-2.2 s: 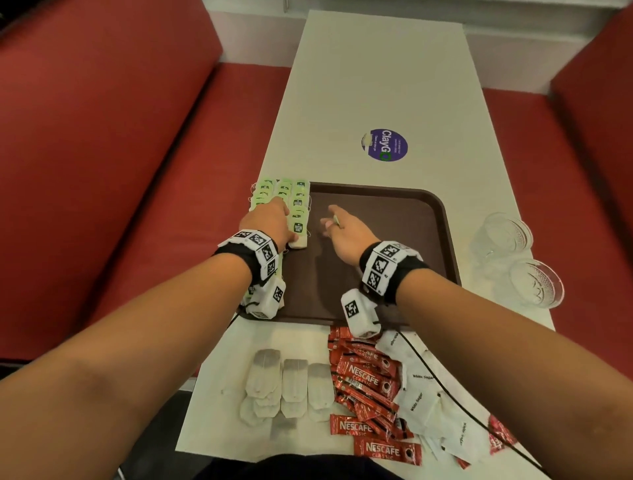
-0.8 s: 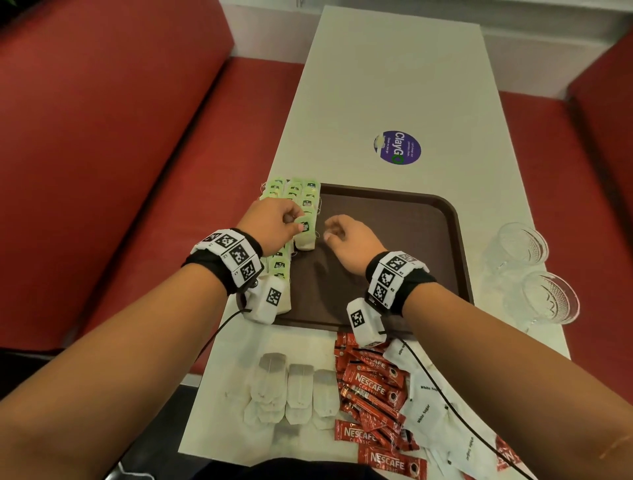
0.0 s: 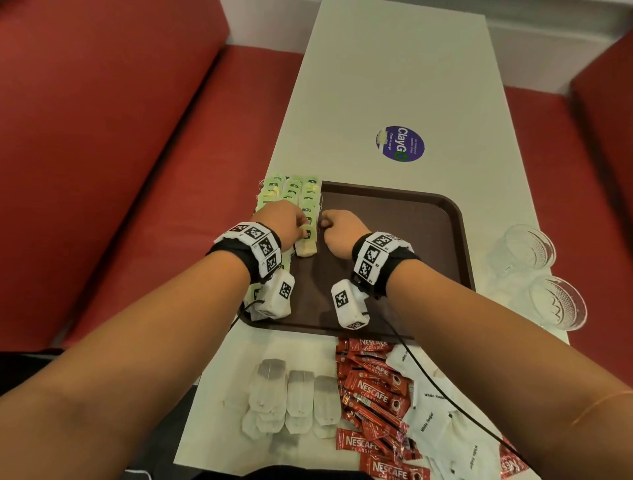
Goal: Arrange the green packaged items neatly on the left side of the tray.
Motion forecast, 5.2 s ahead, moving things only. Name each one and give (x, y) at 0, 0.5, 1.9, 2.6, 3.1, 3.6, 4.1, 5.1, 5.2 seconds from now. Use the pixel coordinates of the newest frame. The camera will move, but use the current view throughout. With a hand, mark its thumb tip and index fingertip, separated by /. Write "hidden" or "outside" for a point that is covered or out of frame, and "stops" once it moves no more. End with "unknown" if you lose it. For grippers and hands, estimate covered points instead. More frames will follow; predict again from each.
tea bag with green tag: hidden hidden (281, 369) (276, 357) (282, 334) (317, 285) (323, 267) (306, 249) (307, 250)
tea bag with green tag: hidden hidden hidden hidden (304, 319) hidden hidden (362, 272) (363, 270)
left hand: (306, 232)/(304, 223) (312, 250)/(307, 235) (283, 400)/(281, 360) (277, 358)/(274, 352) (283, 341)/(290, 331) (312, 282)/(312, 280) (312, 257)/(315, 257) (316, 231)/(304, 221) (319, 228)/(303, 218)
right hand: (332, 233)/(320, 231) (325, 226)/(313, 229) (303, 377)/(298, 349) (307, 360)/(306, 349) (306, 322)/(316, 323) (315, 291)/(308, 283) (321, 276)/(321, 273) (361, 276)/(362, 280) (359, 275)/(362, 278)

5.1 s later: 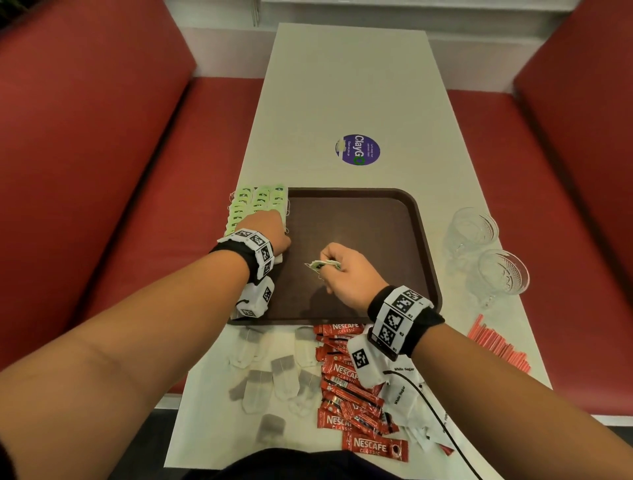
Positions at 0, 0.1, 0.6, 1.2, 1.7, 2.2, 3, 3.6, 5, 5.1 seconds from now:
tea bag with green tag: (324, 264) (325, 262) (316, 256) (274, 262) hidden hidden hidden hidden hidden hidden
tea bag with green tag: hidden hidden hidden (336, 265) (326, 274) (314, 271) (273, 267) stops
left hand: (285, 236)/(274, 227) (287, 232)/(271, 225) (313, 253)/(309, 256) (265, 251)/(267, 245) (289, 251)/(267, 240) (313, 267)/(304, 264) (271, 256)/(269, 256) (283, 259)/(261, 252) (253, 288)/(258, 282) (263, 280)/(267, 273)
right hand: (324, 268)/(325, 272) (322, 268)/(325, 270) (306, 261)/(311, 263) (326, 266)/(331, 256) (319, 278)/(324, 279) (306, 273)/(310, 270) (311, 346)/(289, 334) (299, 341)/(299, 340) (286, 377)/(279, 359) (287, 392)/(280, 367)

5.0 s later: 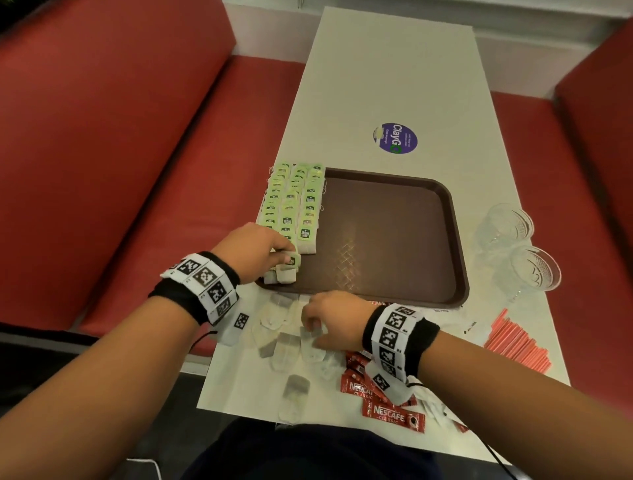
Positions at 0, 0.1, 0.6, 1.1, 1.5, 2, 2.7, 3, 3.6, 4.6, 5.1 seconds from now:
tea bag with green tag: (290, 264) (300, 259) (307, 246) (310, 248) (306, 246) (306, 246) (306, 246) (306, 246) hidden hidden hidden
tea bag with green tag: hidden hidden hidden hidden hidden hidden (339, 298) (342, 281) (348, 250) (355, 255) (345, 254)
tea bag with green tag: (286, 352) (286, 352) (286, 352) (286, 352) (286, 352) (292, 336) (300, 312) (310, 288) (328, 246) (310, 255) (309, 257)
left hand: (290, 255)/(294, 251) (300, 249)/(303, 243) (308, 234)/(305, 225) (320, 247)/(314, 244) (273, 322)/(272, 310) (285, 369)/(290, 339) (294, 303)/(302, 296) (305, 283)/(305, 282) (325, 244)/(326, 243) (318, 251)/(306, 243) (341, 254)/(338, 250)
right hand: (315, 341)/(309, 325) (315, 355)/(308, 333) (313, 359)/(309, 329) (312, 340)/(304, 327) (312, 311)/(302, 310) (315, 310)/(325, 306) (329, 319)/(322, 291) (318, 293)/(307, 284) (322, 255)/(328, 252) (352, 265)/(355, 252) (341, 257)/(342, 257)

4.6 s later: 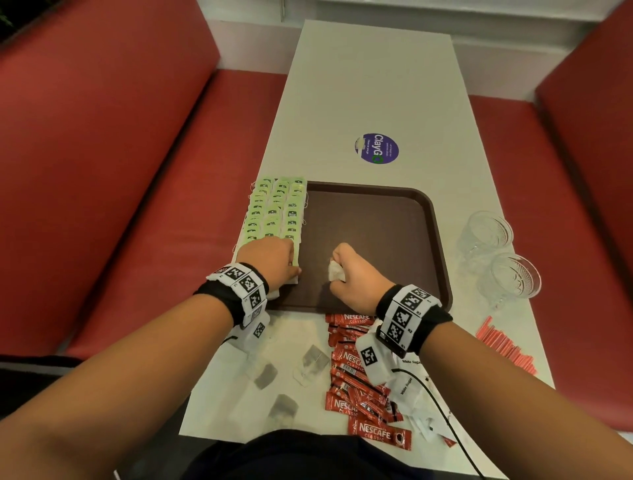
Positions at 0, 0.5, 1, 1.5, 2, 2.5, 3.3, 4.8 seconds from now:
tea bag with green tag: (335, 271) (324, 271) (301, 260) (290, 278) (289, 278) (290, 280) (290, 280) hidden
tea bag with green tag: hidden hidden hidden hidden hidden (263, 333) (264, 323) (290, 284)
tea bag with green tag: (311, 365) (311, 365) (311, 365) (311, 365) (311, 365) (311, 365) (297, 354) (317, 284)
left hand: (301, 267)/(288, 260) (320, 272)/(318, 268) (297, 247)/(295, 250) (294, 267)/(290, 259) (292, 289)/(281, 272) (271, 305)/(269, 294) (255, 327)/(252, 313) (295, 294)/(286, 274)
right hand: (333, 281)/(336, 268) (322, 274)/(323, 274) (304, 271)/(306, 267) (311, 276)/(307, 246) (307, 279)/(300, 254) (307, 345)/(299, 327) (305, 348)/(304, 347) (303, 289)/(302, 278)

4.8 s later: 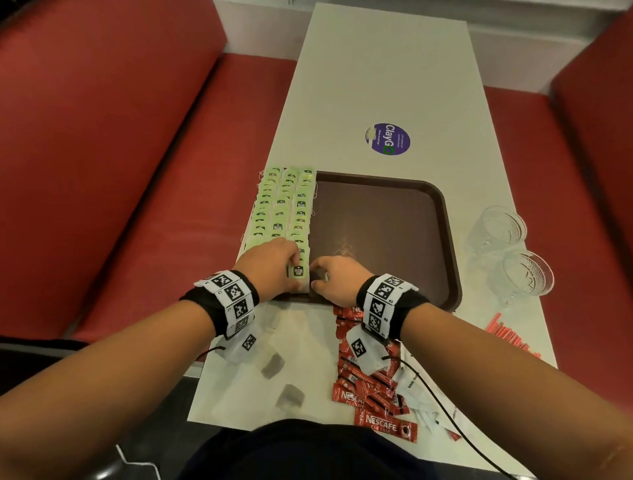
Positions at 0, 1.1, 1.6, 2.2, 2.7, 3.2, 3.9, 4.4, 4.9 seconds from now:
tea bag with green tag: (325, 276) (309, 273) (304, 259) (298, 276) (294, 275) (294, 275) (294, 275) hidden hidden
tea bag with green tag: (269, 360) (269, 360) (269, 360) (269, 360) (269, 360) (269, 361) (265, 331) (288, 288) (298, 279)
tea bag with green tag: hidden hidden hidden (276, 321) (276, 321) (283, 317) (293, 311) (320, 289) (334, 276)
left hand: (303, 285)/(294, 265) (306, 282)/(308, 264) (299, 257)/(299, 252) (280, 270)/(285, 258) (283, 285)/(280, 266) (261, 364)/(267, 329) (259, 339)/(264, 326) (289, 286)/(292, 281) (297, 267)/(296, 270)
right hand: (312, 281)/(310, 270) (301, 295)/(305, 260) (296, 266)/(306, 268) (312, 282)/(314, 286) (304, 286)/(311, 283) (287, 315)/(264, 314) (288, 314)/(287, 311) (318, 281)/(320, 290) (327, 282)/(327, 271)

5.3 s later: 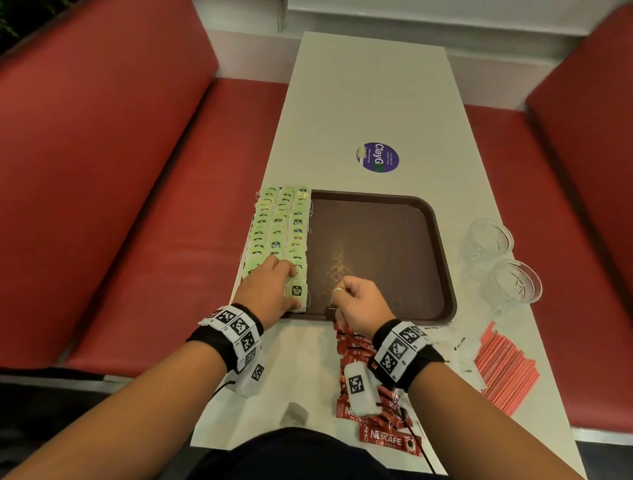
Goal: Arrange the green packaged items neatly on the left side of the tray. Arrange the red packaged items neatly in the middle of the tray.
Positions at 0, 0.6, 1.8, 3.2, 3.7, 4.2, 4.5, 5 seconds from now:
tea bag with green tag: (338, 295) (291, 293) (298, 295) stops
red Nescafe sachet: hidden hidden (357, 332) hidden hidden (365, 329) (378, 329) (393, 327)
left hand: (302, 304)/(294, 275) (282, 291)/(277, 294) (258, 323)/(251, 319) (262, 304)/(247, 286) (240, 297)/(249, 283) (351, 343)/(353, 331) (366, 350)/(372, 337) (395, 328)/(387, 326)
right hand: (337, 297)/(338, 304) (304, 282)/(304, 289) (287, 419)/(281, 409) (300, 294)/(310, 275) (299, 294)/(312, 276) (377, 337)/(375, 324) (393, 358)/(388, 334) (385, 332)/(387, 334)

